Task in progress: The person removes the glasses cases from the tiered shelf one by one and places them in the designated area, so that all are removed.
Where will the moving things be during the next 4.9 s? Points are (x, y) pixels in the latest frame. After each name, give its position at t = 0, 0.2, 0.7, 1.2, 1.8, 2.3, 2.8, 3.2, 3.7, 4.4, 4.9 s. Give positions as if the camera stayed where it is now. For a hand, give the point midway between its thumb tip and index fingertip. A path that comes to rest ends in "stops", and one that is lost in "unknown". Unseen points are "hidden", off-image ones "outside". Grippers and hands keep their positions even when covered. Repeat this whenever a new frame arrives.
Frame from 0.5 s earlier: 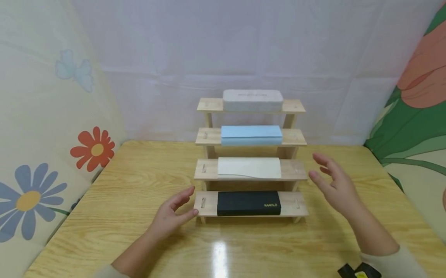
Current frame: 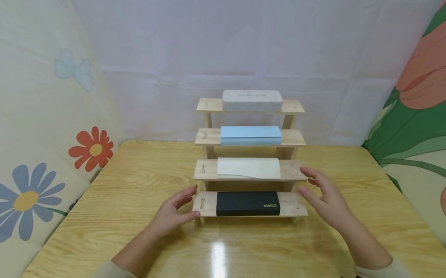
black glasses case: (248, 204) (248, 204) (248, 204) (248, 204) (248, 204) (248, 204) (248, 204) (249, 204) (248, 204) (253, 204) (267, 195)
right hand: (284, 176) (280, 181) (268, 192) (259, 197) (251, 201) (248, 202) (248, 202) (245, 202) (243, 202) (249, 201) (262, 193)

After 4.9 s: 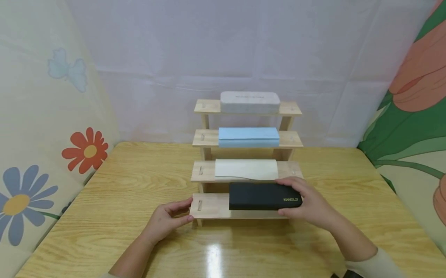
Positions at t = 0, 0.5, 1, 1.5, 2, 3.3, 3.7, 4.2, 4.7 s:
black glasses case: (266, 196) (287, 180) (306, 169) (325, 161) (338, 158) (337, 174) (334, 176) stops
right hand: (260, 195) (282, 182) (301, 172) (320, 165) (333, 162) (329, 176) (326, 178) stops

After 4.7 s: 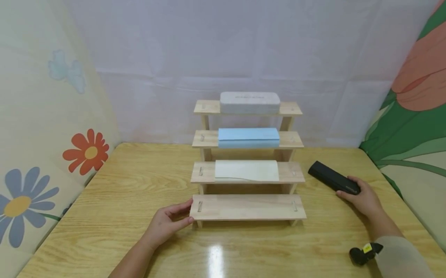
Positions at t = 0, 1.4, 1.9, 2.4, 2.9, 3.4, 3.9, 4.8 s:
right hand: (326, 182) (334, 177) (338, 174) (335, 168) (322, 158) (306, 157) (285, 161) (259, 171)

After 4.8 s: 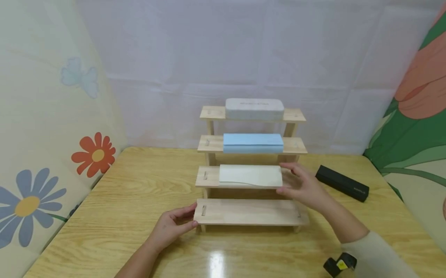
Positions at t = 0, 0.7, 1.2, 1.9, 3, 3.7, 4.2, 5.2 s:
cream white flap glasses case: (251, 175) (251, 175) (251, 175) (251, 175) (256, 175) (276, 172) (292, 169) (326, 167)
right hand: (262, 176) (253, 174) (247, 175) (243, 175) (248, 175) (269, 173) (286, 171) (320, 169)

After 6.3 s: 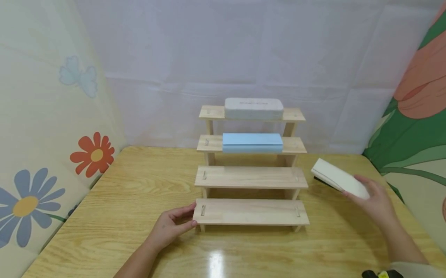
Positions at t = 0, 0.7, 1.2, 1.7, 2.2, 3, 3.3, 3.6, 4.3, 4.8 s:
black glasses case: (325, 183) (325, 183) (325, 183) (325, 183) (325, 183) (325, 183) (325, 183) (325, 183) (342, 171) (343, 170)
cream white flap glasses case: (340, 180) (334, 185) (332, 189) (333, 191) (331, 192) (333, 194) (333, 193) (334, 192) (335, 185) (337, 183)
right hand: (332, 183) (327, 189) (324, 193) (324, 195) (323, 195) (323, 197) (325, 197) (326, 196) (328, 188) (332, 187)

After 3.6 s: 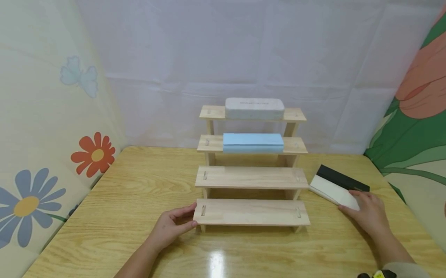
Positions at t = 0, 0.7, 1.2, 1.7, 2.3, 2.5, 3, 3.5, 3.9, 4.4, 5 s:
black glasses case: (344, 179) (344, 172) stops
cream white flap glasses case: (335, 193) (336, 185) (338, 183) (342, 183) stops
right hand: (327, 197) (329, 189) (333, 187) (337, 186) (335, 180) (332, 176) (324, 165) (317, 157) (309, 149) (297, 140) (278, 137)

